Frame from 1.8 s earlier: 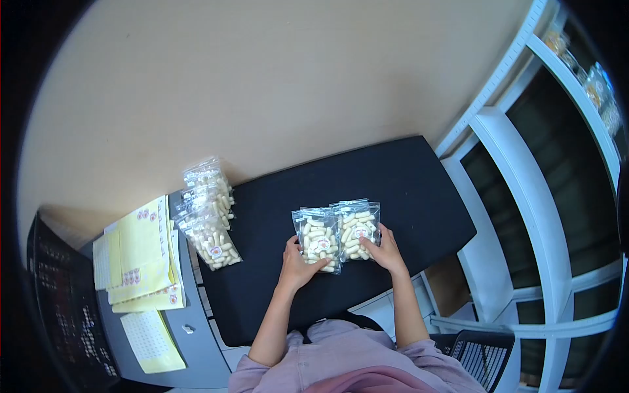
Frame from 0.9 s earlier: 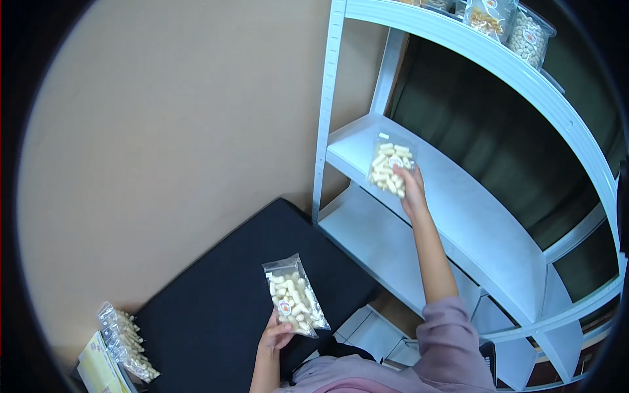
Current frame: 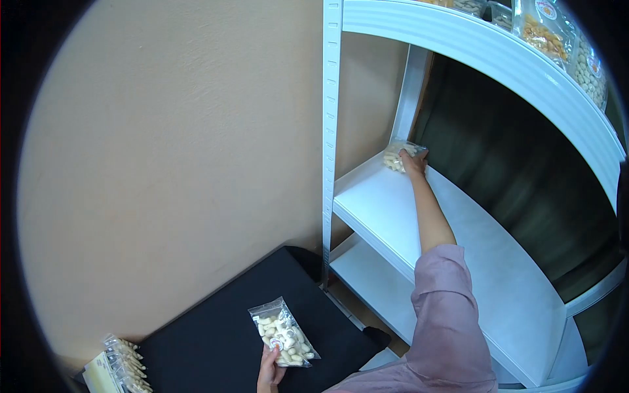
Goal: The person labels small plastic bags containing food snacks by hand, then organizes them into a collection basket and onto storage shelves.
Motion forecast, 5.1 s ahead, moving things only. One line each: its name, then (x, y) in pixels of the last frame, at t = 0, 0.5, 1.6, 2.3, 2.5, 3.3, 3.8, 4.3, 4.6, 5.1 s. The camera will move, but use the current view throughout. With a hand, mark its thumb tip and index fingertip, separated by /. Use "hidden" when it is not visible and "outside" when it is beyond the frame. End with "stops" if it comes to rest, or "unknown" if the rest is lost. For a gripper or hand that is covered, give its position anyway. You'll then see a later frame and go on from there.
clear bags of white snack sticks: (283, 334) (286, 332) (369, 174) (364, 179) stops
clear bags of white snack sticks: (133, 381) (133, 381) (133, 381) (133, 381) (133, 381) (135, 387) (134, 388) (132, 390) outside (235, 383)
clear bags of white snack sticks: (124, 365) (124, 365) (124, 365) (124, 365) (124, 365) (124, 365) (124, 365) (126, 370) (144, 357) (410, 220)
left hand: (275, 346)/(275, 329) (278, 344)/(277, 327) (280, 328)/(264, 307) (266, 350)/(248, 331) (243, 363)/(226, 345) outside (146, 392)/(126, 390) outside/(126, 388) outside/(143, 388) (203, 381)/(253, 361)
right hand: (401, 152)/(425, 153) (394, 152)/(415, 155) (367, 167)/(393, 171) (361, 172)/(374, 187) (374, 170)/(402, 180) outside/(141, 377) (137, 383)/(139, 377) (133, 381)/(136, 373) (152, 360)/(153, 355) (436, 224)/(403, 204)

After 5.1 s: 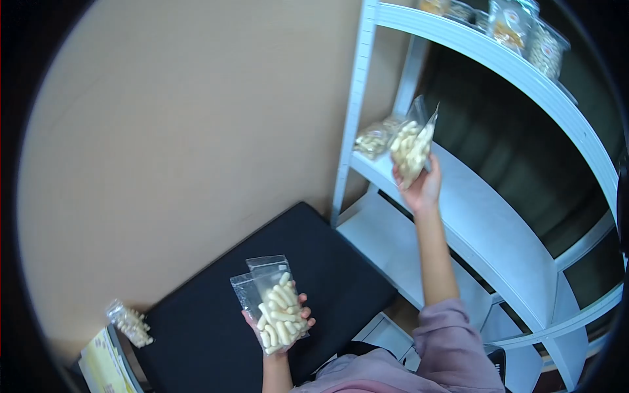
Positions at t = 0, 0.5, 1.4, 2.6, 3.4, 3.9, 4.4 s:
clear bags of white snack sticks: (274, 307) (338, 252) (407, 177) (398, 165) stops
clear bags of white snack sticks: (414, 145) (430, 146) (421, 142) stops
left hand: (238, 313)/(290, 283) (316, 249)/(343, 239) (424, 173)/(391, 160) (406, 180)/(377, 151) (412, 183)/(387, 154) (248, 301)/(219, 297) (150, 338)/(124, 347)
right hand: (431, 151)/(407, 142) (429, 142)/(442, 149) (434, 155)/(434, 157) (409, 174)/(415, 154) (412, 174)/(417, 155) (365, 180)/(362, 173) (156, 322)/(149, 298)

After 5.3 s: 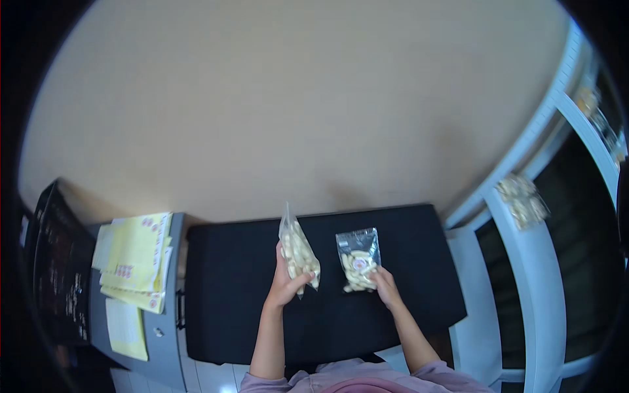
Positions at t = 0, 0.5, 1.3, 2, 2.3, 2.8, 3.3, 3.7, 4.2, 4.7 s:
clear bags of white snack sticks: (298, 251) (482, 269) (559, 242) (547, 234) stops
clear bag of white snack sticks: (359, 261) (457, 278) (425, 272) (472, 258) (539, 251) (529, 244) stops
left hand: (311, 274)/(288, 237) (488, 295)/(471, 256) (438, 293)/(421, 262) (478, 283)/(481, 249) (541, 267)/(546, 238) (538, 267)/(543, 248) (544, 277)/(551, 255) (452, 277)/(452, 254) (361, 293)/(387, 291) (327, 360)/(317, 324)
right hand: (370, 272)/(364, 271) (483, 312)/(499, 275) (562, 240)/(557, 240) (552, 234)/(556, 241) (553, 236)/(555, 238) (552, 233)/(555, 234) (553, 232)/(556, 235) (572, 224)/(574, 223) (334, 355)/(327, 336) (280, 296)/(258, 298)

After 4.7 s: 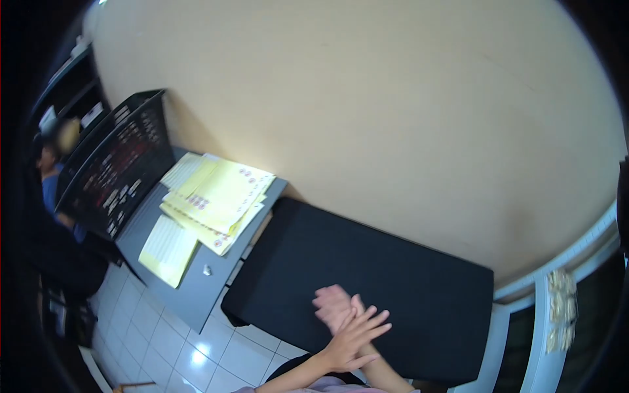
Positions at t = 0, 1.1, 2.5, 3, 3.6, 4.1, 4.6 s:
large black plastic basket: (118, 162) (118, 162) (118, 162) (119, 182) (120, 187) (122, 191) (122, 176)
small clear bag of white snacks: hidden hidden hidden hidden hidden (71, 136) (131, 212)
small clear bag of white snacks: hidden hidden (141, 222) (132, 242) (127, 239) (85, 126) (147, 223)
left hand: (381, 360)/(387, 325) (118, 325)/(136, 321) unknown
right hand: (358, 291)/(331, 285) (163, 274)/(158, 262) unknown

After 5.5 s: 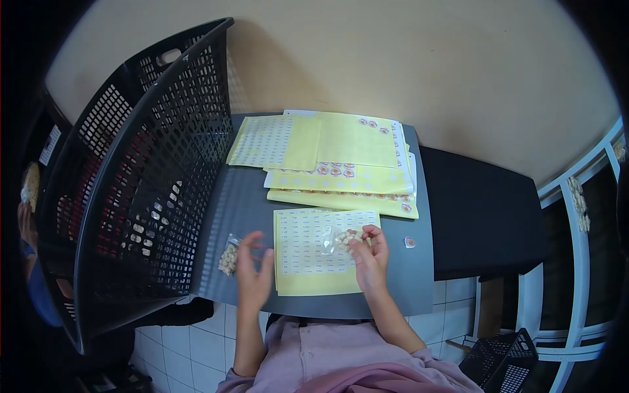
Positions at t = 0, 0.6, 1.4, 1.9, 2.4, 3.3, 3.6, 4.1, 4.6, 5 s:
small clear bag of white snacks: (344, 241) (262, 255) (266, 256) (266, 256) (268, 202) (256, 189) (253, 185) (314, 208) (320, 224) (329, 232)
yellow sheet with a few white labels: (344, 140) (344, 140) (344, 140) (344, 140) (327, 133) (369, 97) (342, 226) (326, 241) stops
yellow sheet half covered in white labels: (275, 141) (275, 141) (275, 141) (270, 142) (249, 144) (267, 143) stops
left hand: (267, 253)/(254, 235) (279, 256)/(268, 247) (285, 263)/(270, 241) (286, 262)/(269, 239) (281, 204)/(267, 180) (293, 180)/(286, 165) (259, 169)/(253, 159) (312, 211)/(305, 191) (318, 221)/(324, 210) (335, 238)/(335, 228)
right hand: (349, 242)/(358, 231) (370, 244)/(386, 228) (292, 150)/(321, 129) (290, 145)/(307, 131) (276, 125)/(269, 134) (414, 117)/(417, 112) (391, 226)/(395, 218) (350, 226)/(366, 201) (326, 243)/(330, 227) (342, 237)/(346, 231)

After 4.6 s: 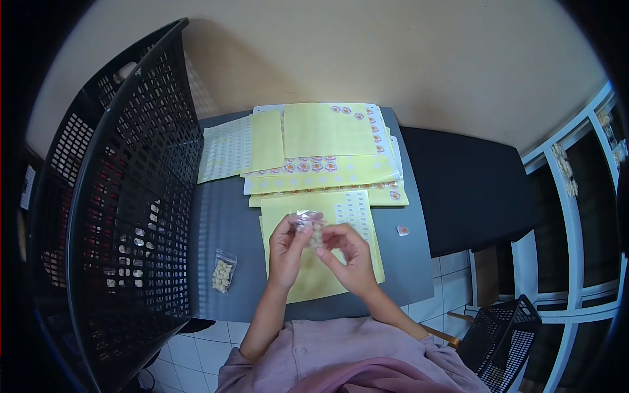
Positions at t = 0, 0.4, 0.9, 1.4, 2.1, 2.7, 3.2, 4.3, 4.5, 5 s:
small clear bag of white snacks: (311, 231) (321, 241) (321, 249) (318, 255) (318, 227) (319, 191) (315, 193) (299, 242) (295, 239) (287, 235)
left hand: (307, 228)/(312, 215) (329, 245)/(327, 235) (317, 245)/(317, 239) (311, 249)/(296, 220) (306, 216)/(270, 169) (313, 180)/(277, 125) (300, 186)/(282, 156) (297, 225)/(293, 219) (293, 225)/(290, 219) (289, 223)/(283, 216)
right hand: (319, 249)/(321, 232) (336, 243)/(340, 237) (326, 248)/(327, 242) (328, 248)/(330, 226) (329, 221)/(330, 204) (324, 179)/(329, 172) (323, 181)/(328, 172) (315, 226)/(320, 220) (311, 228)/(316, 219) (305, 225)/(308, 214)

